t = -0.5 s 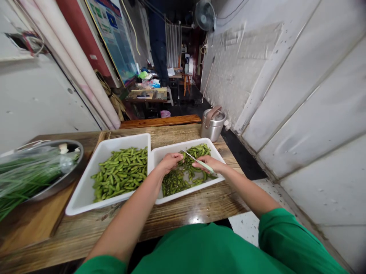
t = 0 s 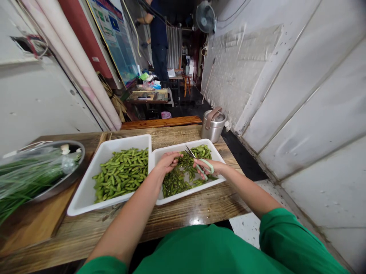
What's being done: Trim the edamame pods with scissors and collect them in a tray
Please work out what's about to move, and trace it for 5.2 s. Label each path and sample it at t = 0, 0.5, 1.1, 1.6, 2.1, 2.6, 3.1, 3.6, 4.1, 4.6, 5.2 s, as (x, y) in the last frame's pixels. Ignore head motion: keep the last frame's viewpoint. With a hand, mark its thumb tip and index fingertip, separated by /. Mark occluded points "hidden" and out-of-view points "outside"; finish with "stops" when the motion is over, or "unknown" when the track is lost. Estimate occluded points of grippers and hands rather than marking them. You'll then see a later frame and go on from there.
handful of green edamame pods: hidden hidden hidden hidden (193, 171) (183, 159) (183, 159) (181, 156) (181, 156) (188, 173) (183, 160)
left hand: (182, 154)/(179, 154) (187, 156)/(185, 156) (188, 155)/(187, 157) (155, 154)/(154, 152) (189, 176)/(195, 176) (186, 160)/(186, 159) (188, 159)/(186, 159) (183, 155)/(179, 155) (184, 156)/(181, 155) (189, 177)/(190, 176) (187, 158)/(184, 160)

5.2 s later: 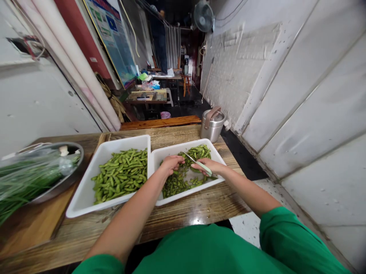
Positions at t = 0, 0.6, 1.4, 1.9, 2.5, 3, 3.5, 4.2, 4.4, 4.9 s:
scissors with pale green handles: (198, 163) (199, 162) (199, 163) (203, 156) (200, 161) (198, 163) (199, 165) (198, 163) stops
handful of green edamame pods: hidden hidden hidden hidden (187, 161) (181, 158) (181, 160) (174, 156) (179, 157) (180, 159)
left hand: (186, 158)/(184, 160) (183, 154)/(181, 156) (183, 154)/(179, 156) (157, 153)/(157, 152) (190, 167)/(192, 162) (185, 160)/(185, 158) (185, 162)/(184, 160) (179, 153)/(176, 153) (183, 156)/(181, 155) (184, 157)/(181, 159)
right hand: (193, 167)/(200, 169) (192, 162)/(195, 169) (193, 166)/(200, 169) (196, 156)/(201, 160) (193, 164)/(200, 166) (193, 169)/(197, 169) (193, 171)/(201, 172) (192, 165)/(194, 170) (192, 164)/(196, 170) (193, 165)/(201, 167)

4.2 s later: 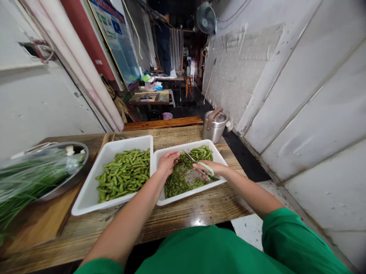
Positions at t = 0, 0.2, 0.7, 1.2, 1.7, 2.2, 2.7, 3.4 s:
scissors with pale green handles: (200, 164) (200, 163) (202, 162) (207, 154) (206, 156) (203, 160) stops
handful of green edamame pods: (177, 157) (181, 157) (182, 159) (190, 158) (190, 156) (187, 156) (186, 157) (185, 153)
left hand: (181, 153)/(178, 153) (185, 156)/(183, 156) (186, 157)/(183, 159) (194, 162)/(194, 158) (195, 156)/(193, 156) (190, 153)/(189, 152) (191, 154)/(189, 154) (190, 153)/(188, 150)
right hand: (194, 165)/(196, 171) (194, 165)/(198, 170) (195, 166)/(203, 168) (199, 154)/(204, 158) (197, 157)/(202, 161) (196, 161)/(201, 165) (194, 164)/(201, 167) (195, 166)/(202, 167)

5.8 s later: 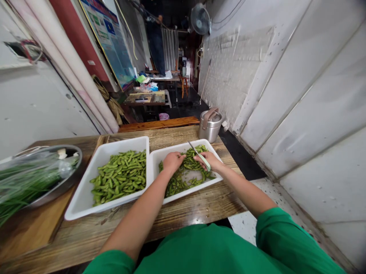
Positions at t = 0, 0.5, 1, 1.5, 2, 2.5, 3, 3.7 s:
handful of green edamame pods: (182, 155) (187, 166) (185, 162) (186, 162) (181, 158) (182, 158) (176, 156) (178, 157)
left hand: (185, 156)/(181, 159) (190, 168)/(188, 168) (187, 163)/(187, 162) (188, 163)/(187, 163) (187, 155)/(185, 155) (187, 157)/(185, 158) (180, 153)/(178, 153) (181, 154)/(180, 153)
right hand: (193, 158)/(199, 161) (193, 159)/(199, 161) (193, 160)/(199, 162) (193, 159)/(199, 162) (192, 165)/(197, 167) (192, 167)/(198, 169) (191, 164)/(195, 168) (190, 163)/(195, 169)

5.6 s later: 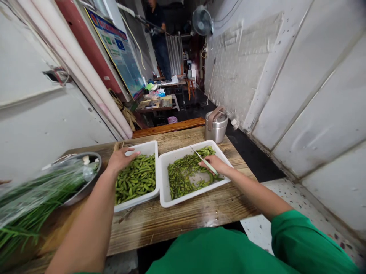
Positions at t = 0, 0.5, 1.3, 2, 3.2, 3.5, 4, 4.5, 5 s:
scissors with pale green handles: (205, 161) (209, 154) (205, 163) (202, 164) stops
handful of green edamame pods: hidden (195, 158) (184, 160) (181, 161) (186, 161) stops
left hand: (137, 152)/(133, 152) (197, 162)/(199, 161) (188, 161)/(188, 158) (184, 158)/(183, 159) (189, 161)/(187, 161) (189, 163)/(187, 161) (191, 164)/(187, 162) (186, 158)/(181, 158) (188, 160)/(184, 159)
right hand: (198, 166)/(205, 166) (202, 154)/(205, 157) (198, 165)/(204, 168) (198, 169)/(205, 171) (196, 171)/(205, 173) (196, 173)/(206, 174) (196, 172)/(206, 173) (196, 166)/(203, 170) (196, 170)/(205, 173)

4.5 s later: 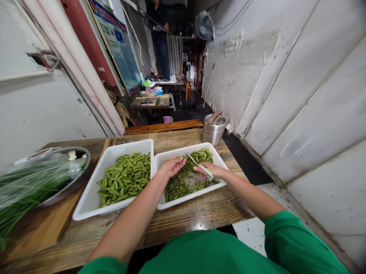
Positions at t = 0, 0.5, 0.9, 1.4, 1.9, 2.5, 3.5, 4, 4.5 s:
scissors with pale green handles: (200, 167) (201, 168) (209, 154) (203, 162) (202, 164) (201, 166) (200, 165) (201, 164) (205, 160)
handful of green edamame pods: (182, 161) (185, 161) (186, 163) (189, 163) (185, 160) (185, 162) (183, 160) (186, 159) (181, 161)
left hand: (183, 159)/(179, 158) (186, 161)/(182, 160) (189, 162)/(189, 162) (194, 164)/(193, 164) (189, 158)/(187, 160) (190, 160)/(189, 161) (186, 157)/(186, 158) (188, 159)/(185, 158) (185, 155)/(183, 159)
right hand: (194, 168)/(200, 172) (194, 172)/(202, 175) (202, 153)/(206, 159) (197, 165)/(201, 167) (196, 170)/(201, 169) (195, 169)/(201, 173) (195, 165)/(199, 171) (195, 165)/(199, 171) (198, 160)/(203, 165)

